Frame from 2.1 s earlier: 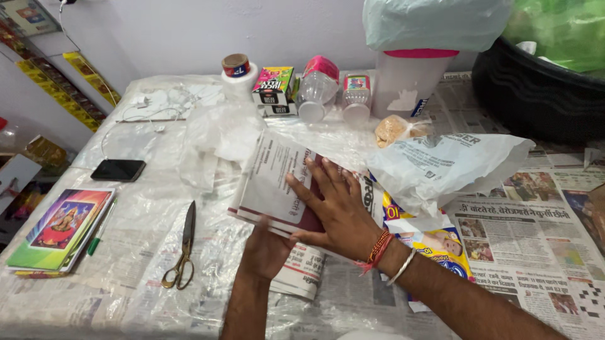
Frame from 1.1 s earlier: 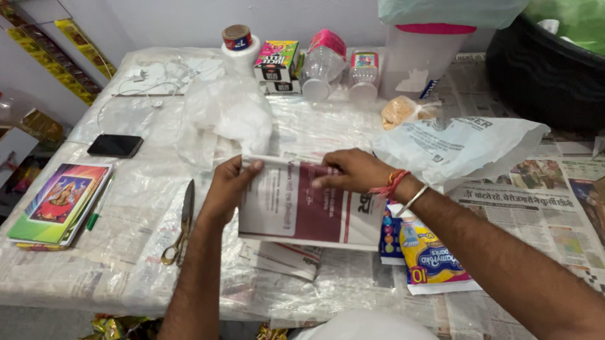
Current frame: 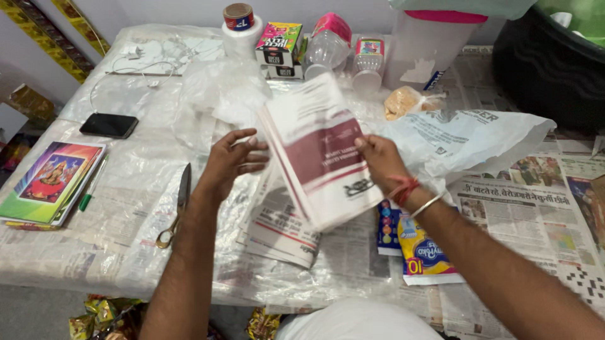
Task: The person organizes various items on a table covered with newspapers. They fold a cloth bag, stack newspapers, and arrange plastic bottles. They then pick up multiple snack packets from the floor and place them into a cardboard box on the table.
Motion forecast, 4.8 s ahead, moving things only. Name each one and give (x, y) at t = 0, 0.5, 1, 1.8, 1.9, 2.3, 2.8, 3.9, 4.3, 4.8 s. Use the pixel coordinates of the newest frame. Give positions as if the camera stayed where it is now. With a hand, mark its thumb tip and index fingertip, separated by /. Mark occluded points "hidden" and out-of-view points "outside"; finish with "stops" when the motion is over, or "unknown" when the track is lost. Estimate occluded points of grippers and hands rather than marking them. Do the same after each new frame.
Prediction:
folded maroon and white newspaper: (321, 153) (288, 194) (295, 199) (278, 162) (284, 152) (289, 143) (285, 32) (274, 39) stops
large clear jar with pink label: (327, 47) (327, 47) (327, 47) (327, 47) (327, 47) (327, 47) (327, 47) (320, 21) stops
small clear jar with colourful label: (369, 62) (369, 62) (369, 62) (369, 62) (369, 62) (369, 62) (369, 62) (359, 44) (365, 53) (358, 57)
left hand: (254, 140)/(258, 135) (263, 170)/(262, 156) (273, 173)/(258, 163) (270, 166)/(266, 147) (267, 162)/(262, 147) (269, 150)/(265, 133) (248, 46)/(246, 37) (318, 60)/(315, 40) (311, 68)/(308, 43) (319, 73)/(324, 29)
right hand: (356, 141)/(351, 150) (309, 207)/(315, 210) (312, 204)/(332, 184) (312, 185)/(315, 161) (312, 180)/(316, 157) (305, 157)/(310, 143) (294, 57)/(301, 47) (339, 66)/(360, 32) (349, 74)/(372, 43) (365, 62)/(375, 69)

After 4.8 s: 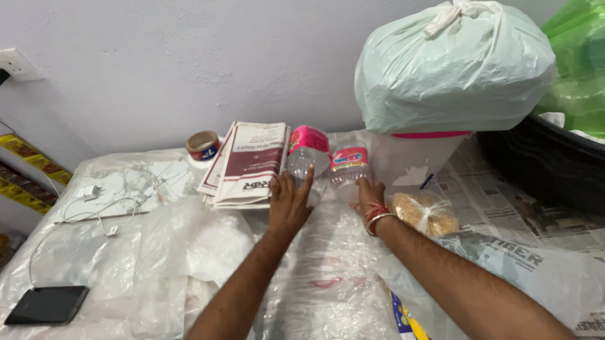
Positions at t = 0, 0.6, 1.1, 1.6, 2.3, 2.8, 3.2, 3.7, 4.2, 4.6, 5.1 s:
large clear jar with pink label: (306, 156) (313, 160) (312, 159) (309, 163) (310, 175) stops
translucent white plastic bag: (189, 255) (189, 255) (189, 255) (189, 255) (187, 270) outside outside outside outside outside outside
pale printed Tiger plastic bag: (525, 279) (525, 279) (525, 279) (525, 279) (525, 279) (525, 279) (525, 279) (525, 279) (525, 279) (525, 279) (534, 290)
left hand: (309, 206)/(309, 165) (330, 190)/(289, 175) (334, 190)/(294, 171) (332, 203)/(295, 183) (120, 335)/(97, 324) outside outside outside outside outside outside
right hand: (359, 180)/(370, 181) (354, 177)/(381, 176) (346, 175)/(370, 171) (348, 179)/(372, 176) (229, 305)/(236, 259) outside/(179, 330) outside outside outside outside outside/(495, 334)

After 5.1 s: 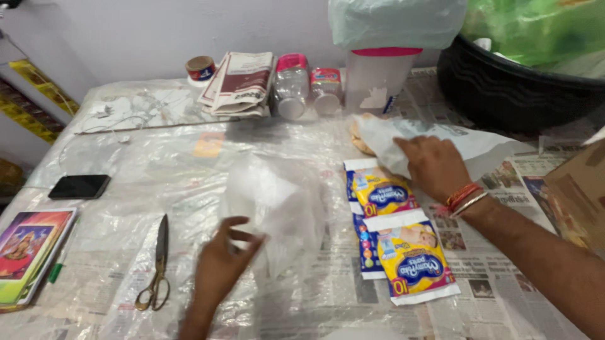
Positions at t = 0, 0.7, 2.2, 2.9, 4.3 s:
translucent white plastic bag: (272, 208) (232, 258) (156, 106) (160, 106) (158, 92)
pale printed Tiger plastic bag: (440, 146) (246, 135) (178, 164) (158, 158) (125, 142)
left hand: (266, 242)/(242, 219) (189, 251)/(173, 242) (137, 132)/(132, 124) (143, 113)/(136, 103) (135, 150)/(126, 149)
right hand: (413, 161)/(396, 141) (217, 95)/(199, 80) (208, 172)/(205, 151) (184, 164)/(187, 140) (186, 127)/(177, 106)

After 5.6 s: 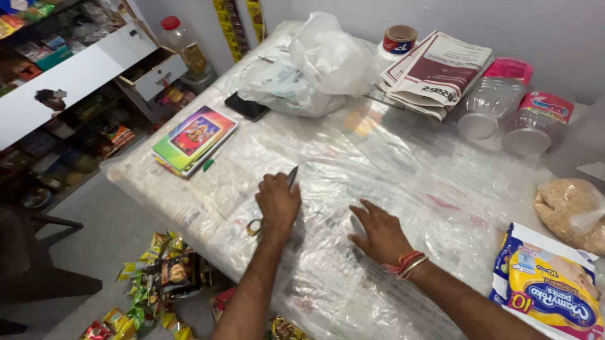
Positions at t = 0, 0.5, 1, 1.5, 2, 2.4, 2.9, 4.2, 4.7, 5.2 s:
brass-handled scissors: (274, 203) (244, 172) (224, 153) (228, 145) (235, 148) stops
yellow and blue MamyPoko diaper packets: (546, 283) (546, 283) (546, 283) (546, 283) (546, 283) (546, 283) (546, 283) outside outside outside
left hand: (297, 187)/(286, 181) (253, 178)/(244, 175) (228, 160)/(217, 156) (220, 150)/(208, 148) (199, 155)/(178, 161) (202, 155)/(178, 161) unknown
right hand: (352, 238)/(353, 206) (340, 250)/(346, 217) (339, 245)/(347, 213) (340, 243)/(348, 211) (338, 243)/(346, 211) (342, 244)/(349, 213) (356, 239)/(365, 212) outside outside outside

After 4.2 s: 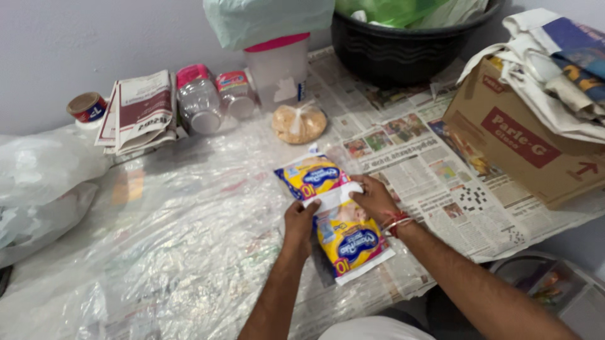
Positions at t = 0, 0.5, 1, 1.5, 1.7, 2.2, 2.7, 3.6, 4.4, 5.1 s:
yellow and blue MamyPoko diaper packets: (333, 212) (334, 192) (339, 200) (333, 196) (335, 195) (338, 186) (328, 168) (350, 161) (355, 152) (360, 155)
left hand: (317, 201)/(316, 200) (323, 179)/(294, 162) (310, 169)/(293, 162) (317, 188)/(288, 189) (326, 190)/(297, 188) (334, 186)/(313, 176) (325, 166)/(324, 165) (318, 153)/(330, 151) (313, 157)/(310, 161) (348, 141)/(325, 143)
right hand: (350, 194)/(350, 179) (356, 184)/(359, 144) (345, 158)/(340, 143) (350, 178)/(344, 174) (353, 186)/(344, 173) (355, 182)/(345, 186) (346, 161)/(335, 161) (362, 139)/(351, 147) (374, 140)/(365, 133) (370, 136)/(360, 146)

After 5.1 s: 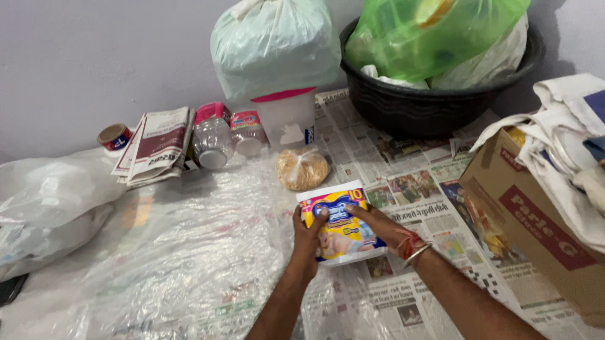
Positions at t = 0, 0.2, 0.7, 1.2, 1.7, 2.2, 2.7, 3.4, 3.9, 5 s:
yellow and blue MamyPoko diaper packets: (338, 223) (355, 191) (356, 148) (347, 148) (345, 141) (353, 144) (353, 144) hidden hidden hidden
left hand: (324, 209)/(307, 203) (330, 179)/(329, 176) (319, 169)/(309, 146) (317, 163)/(309, 145) (316, 164)/(307, 145) (319, 193)/(305, 166) (264, 291)/(237, 273) outside outside outside
right hand: (349, 205)/(344, 210) (363, 175)/(363, 179) (366, 134)/(368, 128) (363, 139)/(368, 144) (334, 161)/(329, 134) (323, 197)/(317, 165) (269, 298)/(244, 275) outside outside outside

